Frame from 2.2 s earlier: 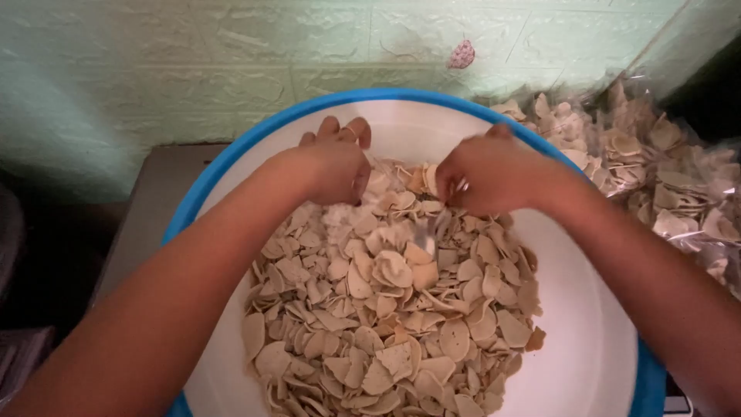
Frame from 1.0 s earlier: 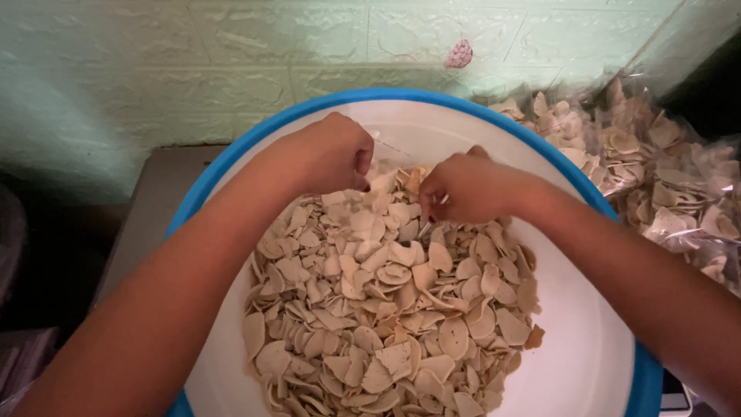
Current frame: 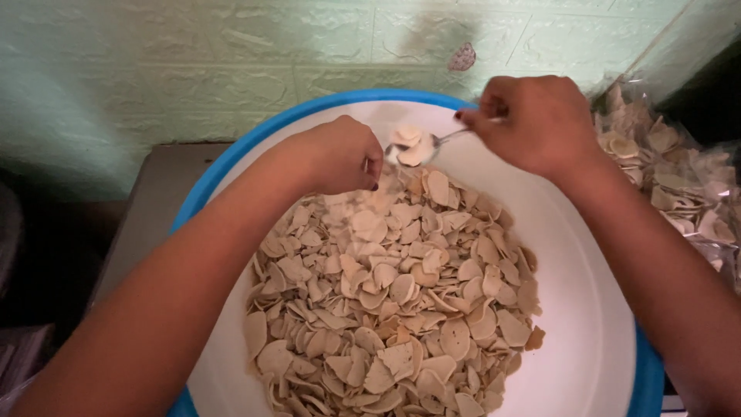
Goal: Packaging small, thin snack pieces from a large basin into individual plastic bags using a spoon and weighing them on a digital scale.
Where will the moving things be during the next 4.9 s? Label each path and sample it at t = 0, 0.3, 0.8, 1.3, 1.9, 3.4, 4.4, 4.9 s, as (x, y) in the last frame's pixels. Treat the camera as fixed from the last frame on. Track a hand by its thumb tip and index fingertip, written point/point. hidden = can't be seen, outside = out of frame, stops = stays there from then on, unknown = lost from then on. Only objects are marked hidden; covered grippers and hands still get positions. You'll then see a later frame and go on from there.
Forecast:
metal spoon: (440, 139) (441, 118) (425, 212) (413, 217) (435, 162) (407, 237) (410, 257) (408, 244)
left hand: (373, 185)/(370, 189) (371, 184)/(367, 187) (363, 176)/(361, 179) (364, 159)/(361, 162) (361, 156)/(356, 158) (367, 161)/(354, 166) (359, 160)/(354, 167) (359, 161)/(356, 165)
right hand: (460, 114)/(490, 122) (462, 111)/(488, 105) (434, 191)/(446, 187) (422, 206)/(439, 199) (458, 142)/(470, 150) (424, 227)/(437, 214) (418, 252)/(432, 240) (418, 235)/(427, 221)

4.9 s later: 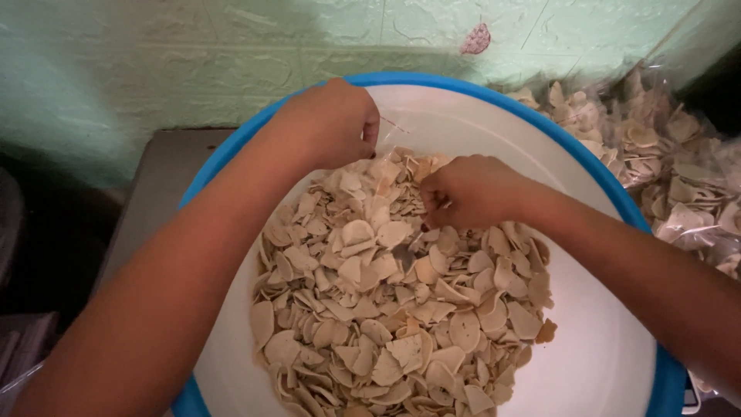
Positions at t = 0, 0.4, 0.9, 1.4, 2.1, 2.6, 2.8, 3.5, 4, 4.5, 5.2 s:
metal spoon: (415, 235) (401, 249) (393, 249) (454, 129) (458, 174) (415, 227) (419, 228) (438, 193) (457, 105) (456, 79) (411, 219)
left hand: (365, 148)/(362, 153) (367, 149)/(362, 154) (365, 151)/(362, 154) (366, 149)/(368, 159) (362, 142)/(362, 151) (358, 139)/(364, 154) (358, 139)/(364, 156) (358, 144)/(362, 157) (384, 151)/(382, 162) (376, 142)/(373, 155) (365, 141)/(366, 150)
right hand: (425, 226)/(435, 211) (413, 236)/(421, 230) (411, 231)/(422, 219) (488, 90)/(505, 115) (469, 161)/(500, 155) (424, 220)/(432, 218) (433, 216)/(442, 216) (440, 165)/(477, 177) (475, 85)/(502, 93) (495, 79)/(517, 69) (431, 210)/(430, 206)

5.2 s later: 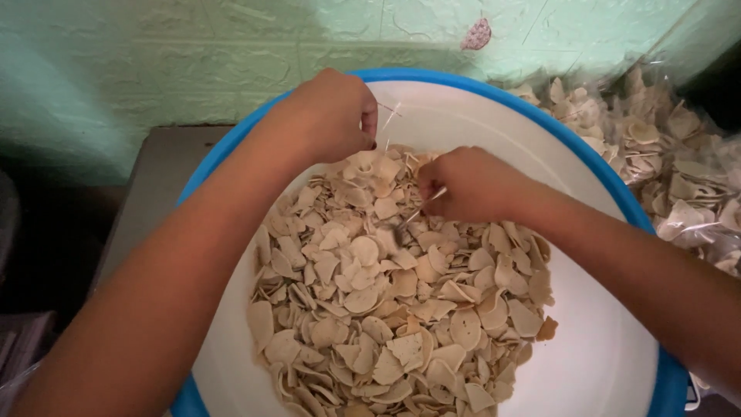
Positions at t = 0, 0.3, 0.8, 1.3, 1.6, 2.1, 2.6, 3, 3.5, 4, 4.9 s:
metal spoon: (411, 218) (402, 230) (422, 203) (469, 121) (473, 122) (461, 106) (449, 148) (424, 212) (408, 242) (400, 251) (397, 260)
small clear plastic bag of snack pieces: (372, 166) (371, 168) (372, 167) (376, 173) (382, 188) (379, 185) (369, 162) (372, 167) stops
left hand: (365, 138)/(366, 148) (357, 136)/(365, 151) (360, 138)/(365, 150) (379, 150)/(380, 159) (394, 171)/(392, 176) (385, 161)/(386, 172) (367, 131)/(369, 144) (370, 144)/(371, 154) (370, 149)/(368, 156) stops
right hand: (431, 208)/(431, 205) (419, 220)/(424, 215) (431, 172)/(460, 182) (497, 75)/(522, 106) (501, 72)/(527, 90) (492, 44)/(535, 92) (463, 136)/(496, 125) (439, 199)/(459, 187) (417, 230)/(427, 225) (411, 239)/(420, 232) (408, 242)/(421, 240)

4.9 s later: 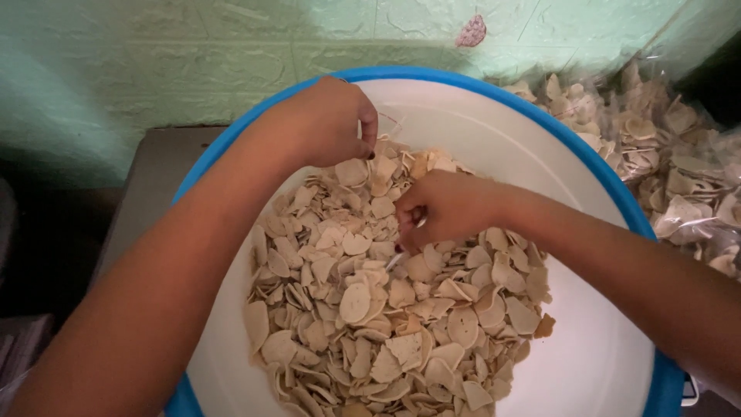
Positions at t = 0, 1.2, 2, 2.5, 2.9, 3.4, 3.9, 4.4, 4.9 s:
metal spoon: (395, 259) (459, 134) (468, 126) (444, 122) (456, 39) (411, 112) (479, 54) outside outside
small clear plastic bag of snack pieces: (368, 169) (380, 189) (385, 191) (387, 187) (400, 145) (442, 136) (419, 92) (423, 97) (425, 102)
left hand: (362, 148)/(363, 159) (389, 172)/(389, 181) (389, 184)/(387, 191) (388, 179)/(389, 184) (409, 134)/(409, 141) (415, 139)/(421, 56) (445, 149)/(445, 109) (442, 143)/(435, 103) (442, 132)/(430, 96)
right hand: (406, 242)/(419, 239) (475, 100)/(511, 124) (496, 83)/(521, 109) (459, 68)/(505, 93) (461, 71)/(483, 71) (457, 106)/(452, 98) (498, 48)/(516, 23) (527, 19)/(548, 30) (533, 13)/(541, 29)

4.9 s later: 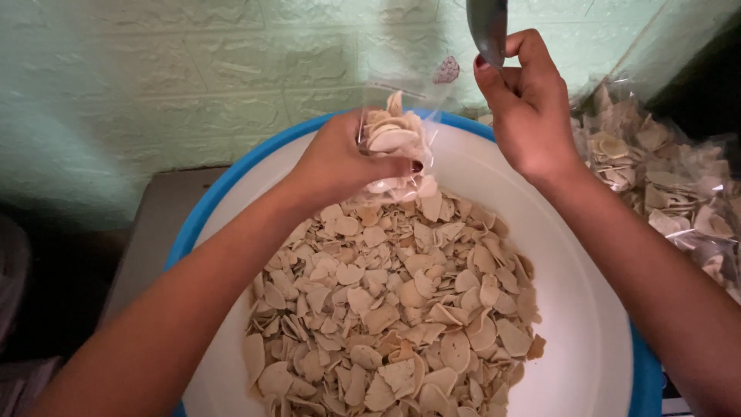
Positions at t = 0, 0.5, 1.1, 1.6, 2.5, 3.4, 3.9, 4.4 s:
metal spoon: (492, 46) (493, 46) (490, 46) (446, 74) (424, 105) (422, 133) stops
small clear plastic bag of snack pieces: (397, 141) (405, 150) (402, 147) (391, 147) (364, 148) (378, 159) stops
left hand: (414, 168)/(402, 136) (420, 183)/(418, 158) (423, 182)/(401, 130) (403, 177)/(397, 138) (381, 165)/(364, 124) (398, 181)/(374, 131) (400, 186)/(381, 130) (401, 187)/(380, 130)
right hand: (484, 62)/(492, 74) (483, 63)/(492, 76) (483, 69)/(483, 80) (461, 94)/(490, 100) (452, 105)/(486, 97) (445, 135)/(470, 124) (448, 136)/(479, 130) (447, 137)/(477, 133)

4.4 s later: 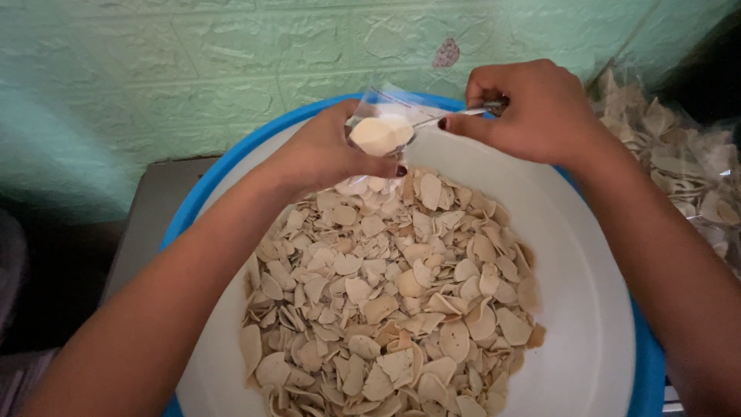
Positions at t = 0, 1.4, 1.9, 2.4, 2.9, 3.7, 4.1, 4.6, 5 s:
metal spoon: (426, 123) (435, 25) (387, 110) (391, 150) (400, 135) (463, 20) (489, 18) (482, 31) (570, 100)
small clear plastic bag of snack pieces: (380, 148) (384, 126) (390, 142) (397, 146) (398, 146) (391, 122) (388, 106) (410, 101) (581, 17)
left hand: (402, 175)/(379, 116) (403, 154)/(392, 105) (399, 178)/(398, 120) (394, 184)/(403, 128) (398, 178)/(402, 133) (398, 128)/(396, 118) (402, 142)/(390, 93) (411, 148)/(401, 80) (389, 136)/(390, 93)
right hand: (448, 123)/(480, 118) (478, 58)/(490, 65) (447, 116)/(433, 116) (438, 142)/(429, 146) (445, 129)/(430, 128) (480, 78)/(470, 63) (463, 70)/(447, 71) (436, 91)/(449, 93) outside/(730, 9)

